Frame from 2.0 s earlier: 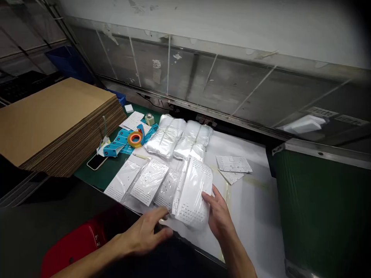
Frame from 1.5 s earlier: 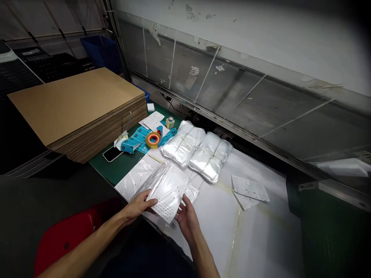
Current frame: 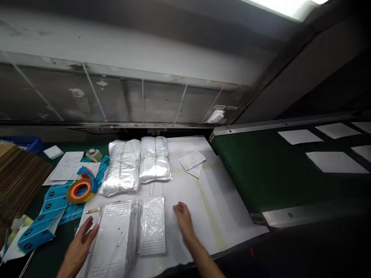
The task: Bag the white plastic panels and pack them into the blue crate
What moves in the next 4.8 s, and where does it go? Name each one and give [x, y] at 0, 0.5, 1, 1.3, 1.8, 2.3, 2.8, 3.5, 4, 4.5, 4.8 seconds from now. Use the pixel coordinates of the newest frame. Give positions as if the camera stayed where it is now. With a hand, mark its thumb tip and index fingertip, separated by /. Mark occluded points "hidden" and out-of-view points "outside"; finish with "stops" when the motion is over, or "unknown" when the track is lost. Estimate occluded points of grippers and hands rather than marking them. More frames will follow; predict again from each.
white slotted plastic panel: [192, 160] [192, 160] [194, 169] [181, 181] hidden hidden hidden hidden hidden hidden hidden
white slotted plastic panel: [196, 171] [197, 170] [211, 176] [213, 179] [171, 213] [197, 212] [198, 210] [204, 204] [178, 198] [191, 210] outside
clear plastic bag: hidden hidden hidden hidden hidden hidden hidden [171, 172] [188, 228] [157, 244] [167, 248]
left hand: [97, 221]/[94, 215] [193, 161]/[189, 157] [199, 165]/[192, 167] [184, 178]/[180, 174] [166, 216]/[166, 205] [169, 195]/[170, 194] [168, 172]/[166, 170] [167, 163]/[167, 166] [172, 210]/[174, 208] [155, 226]/[158, 218] [150, 220]/[159, 214]
right hand: [175, 205]/[178, 202] [200, 171]/[199, 173] [216, 185]/[214, 186] [217, 197]/[218, 195] [176, 247]/[173, 226] [202, 224]/[205, 210] [206, 221]/[203, 212] [206, 202]/[201, 203] [184, 210]/[180, 217] [199, 213]/[198, 209] outside

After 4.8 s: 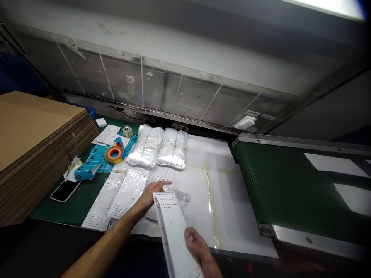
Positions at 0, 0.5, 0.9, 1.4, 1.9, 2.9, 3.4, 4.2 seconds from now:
white slotted plastic panel: [177, 236] [170, 247] [175, 247] [194, 240] [196, 216] [157, 196] [179, 194] [179, 194]
clear plastic bag: [177, 199] [181, 198] [186, 197] [189, 244] [200, 230] [157, 196] [179, 194] [179, 194]
white slotted plastic panel: [335, 164] [335, 164] [335, 164] [335, 164] [335, 164] [335, 164] [335, 164] outside
white slotted plastic panel: [355, 198] [355, 198] [355, 198] [355, 198] [355, 198] [355, 198] [355, 198] outside
left hand: [166, 182]/[172, 184] [161, 205]/[166, 196] [164, 213]/[165, 202] [167, 245]/[171, 232] outside/[193, 270] [149, 222]/[149, 224] unknown
right hand: [191, 239]/[190, 239] [192, 240]/[188, 228] [194, 228]/[191, 231] unknown

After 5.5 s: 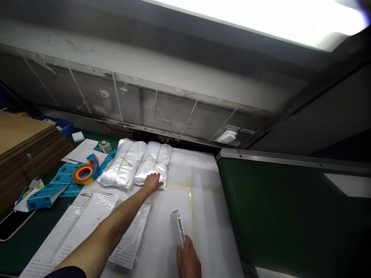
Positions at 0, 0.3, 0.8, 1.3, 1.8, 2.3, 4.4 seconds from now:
white slotted plastic panel: [178, 229] [179, 227] [181, 221] [167, 205] [206, 261] outside [175, 230]
clear plastic bag: hidden hidden [157, 186] [161, 222] [175, 233] [193, 209] [172, 262]
left hand: [162, 181]/[161, 177] [162, 179]/[160, 176] [162, 177]/[161, 178] [157, 211]/[157, 210] [177, 206]/[178, 206] [177, 225]/[177, 220] outside
right hand: [184, 246]/[183, 238] [186, 245]/[185, 235] [186, 221]/[182, 218] [171, 217]/[168, 224] [224, 263]/[221, 261] [203, 277]/[211, 259] [179, 220]/[174, 219]

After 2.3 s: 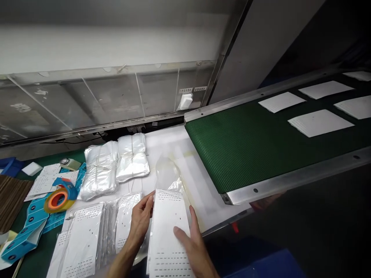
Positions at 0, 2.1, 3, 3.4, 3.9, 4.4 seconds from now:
white slotted plastic panel: [169, 234] [164, 199] [133, 221] [130, 222] hidden hidden
clear plastic bag: [169, 178] [165, 223] [133, 221] [130, 222] hidden hidden
white slotted plastic panel: [282, 102] [282, 102] [282, 102] [282, 102] [282, 102] [271, 105]
white slotted plastic panel: [320, 122] [320, 122] [320, 122] [320, 122] [320, 122] [289, 142]
left hand: [155, 197]/[157, 193] outside [105, 246]/[112, 238] [103, 271]/[108, 265] [203, 172]/[204, 171] [282, 118]/[282, 108]
right hand: [181, 223]/[192, 206] [155, 193]/[154, 194] [126, 222]/[130, 217] [126, 226]/[133, 230] [278, 155]/[273, 148] [307, 114]/[309, 122]

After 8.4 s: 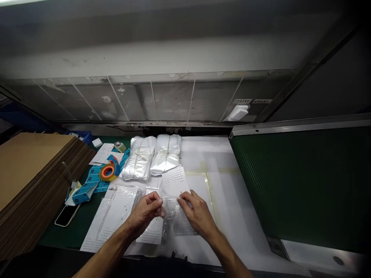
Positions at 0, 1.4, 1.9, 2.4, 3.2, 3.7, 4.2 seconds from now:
white slotted plastic panel: [177, 189] [186, 267] [185, 230] [185, 200] [147, 216] [150, 213] [150, 213]
clear plastic bag: [170, 212] [181, 212] [193, 263] [180, 239] [147, 216] [150, 213] [150, 213]
left hand: [162, 198]/[159, 205] [167, 231]/[173, 223] [169, 258]/[183, 259] outside [136, 221]/[132, 208] unknown
right hand: [180, 197]/[178, 202] [204, 232]/[202, 234] unknown

